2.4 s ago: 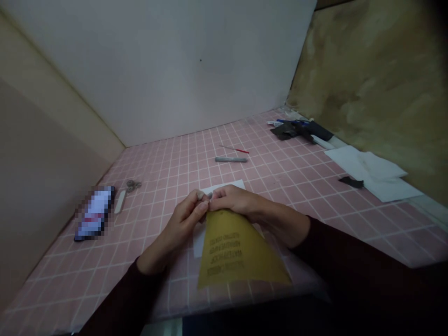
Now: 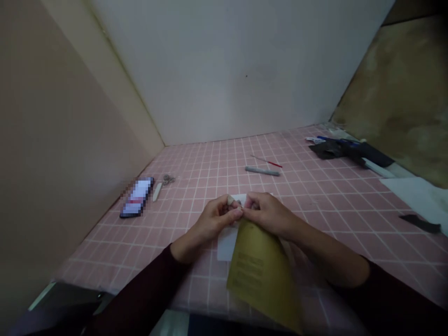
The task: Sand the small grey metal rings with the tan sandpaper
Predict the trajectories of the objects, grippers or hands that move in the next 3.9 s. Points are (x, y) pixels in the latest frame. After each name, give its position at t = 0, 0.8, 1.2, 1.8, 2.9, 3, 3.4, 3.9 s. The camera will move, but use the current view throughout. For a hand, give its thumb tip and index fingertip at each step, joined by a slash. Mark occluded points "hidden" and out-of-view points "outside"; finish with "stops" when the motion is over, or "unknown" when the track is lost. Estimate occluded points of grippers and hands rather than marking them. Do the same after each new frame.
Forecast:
tan sandpaper sheet: (262, 273) (259, 271) (257, 268) (272, 265) (257, 269) (264, 277) (254, 268) (264, 269)

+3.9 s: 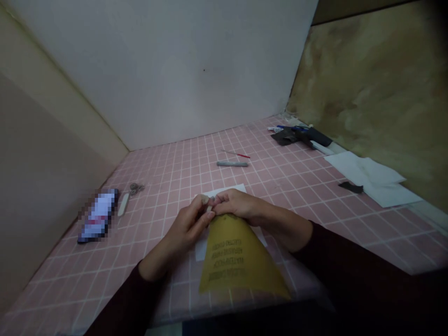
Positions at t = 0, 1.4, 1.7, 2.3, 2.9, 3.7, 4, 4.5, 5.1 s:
tan sandpaper sheet: (238, 259) (235, 265) (235, 261) (234, 267) (238, 267) (237, 271) (233, 267) (232, 268) (228, 268)

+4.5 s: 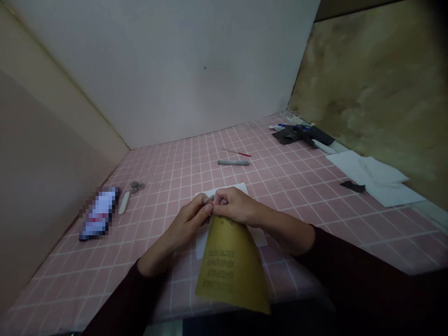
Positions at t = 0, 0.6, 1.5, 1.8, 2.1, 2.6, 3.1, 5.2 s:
tan sandpaper sheet: (232, 266) (228, 267) (237, 254) (244, 247) (242, 255) (248, 252) (244, 255) (230, 239)
small grey metal ring: (211, 203) (211, 204) (205, 202) (202, 198) (205, 199) (209, 200) (210, 204) (207, 203)
left hand: (213, 205)/(210, 215) (213, 204)/(208, 210) (207, 205)/(207, 203) (201, 198)/(204, 200) (206, 200)/(209, 199) (210, 204)/(212, 206) (213, 207)/(212, 213) (209, 206)/(213, 199)

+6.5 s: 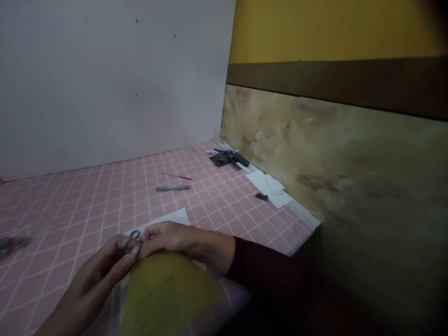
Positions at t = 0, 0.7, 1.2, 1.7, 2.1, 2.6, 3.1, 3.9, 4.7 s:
tan sandpaper sheet: (165, 292) (171, 309) (166, 312) (162, 305) (161, 317) (165, 314) (179, 267) (182, 295) (184, 302)
left hand: (139, 254)/(142, 247) (140, 248)/(148, 245) (140, 249)/(145, 245) (138, 249)/(140, 248) (140, 249)/(143, 250) (140, 247)/(137, 256) (137, 257)/(141, 253) (136, 258)/(137, 259) (136, 256)/(136, 259)
right hand: (134, 261)/(143, 249) (140, 256)/(145, 243) (137, 257)/(145, 244) (136, 256)/(144, 246) (138, 256)/(145, 246) (143, 251)/(143, 246) (138, 256)/(139, 254) (135, 263)/(126, 250) (136, 263)/(127, 249)

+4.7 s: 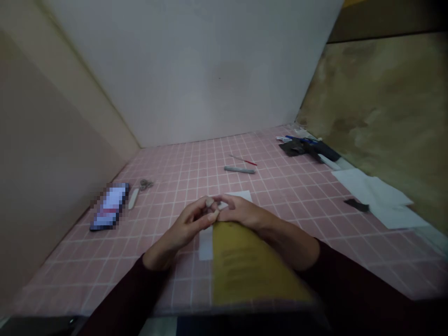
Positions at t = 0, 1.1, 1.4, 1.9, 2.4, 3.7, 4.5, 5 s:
tan sandpaper sheet: (252, 267) (256, 247) (239, 268) (238, 269) hidden (258, 248) (257, 245) (251, 257)

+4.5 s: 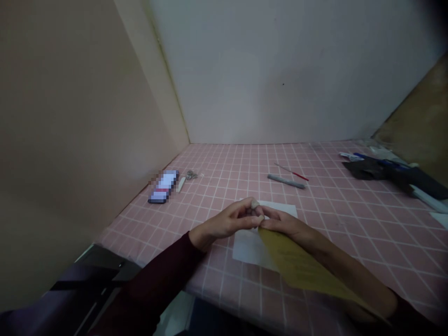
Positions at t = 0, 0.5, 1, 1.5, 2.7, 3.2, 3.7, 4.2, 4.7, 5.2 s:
tan sandpaper sheet: (307, 266) (296, 276) (275, 284) (272, 279) (303, 272) (293, 264) (276, 282) (278, 281) (276, 282) (277, 285)
right hand: (256, 220)/(246, 209) (256, 220)/(247, 206) (257, 220)/(249, 201) (258, 221)/(252, 197) (261, 219)/(263, 215) (259, 218)/(252, 209) (259, 220)/(252, 200) (260, 221)/(254, 196) (259, 220)/(254, 199) (260, 223)/(252, 201)

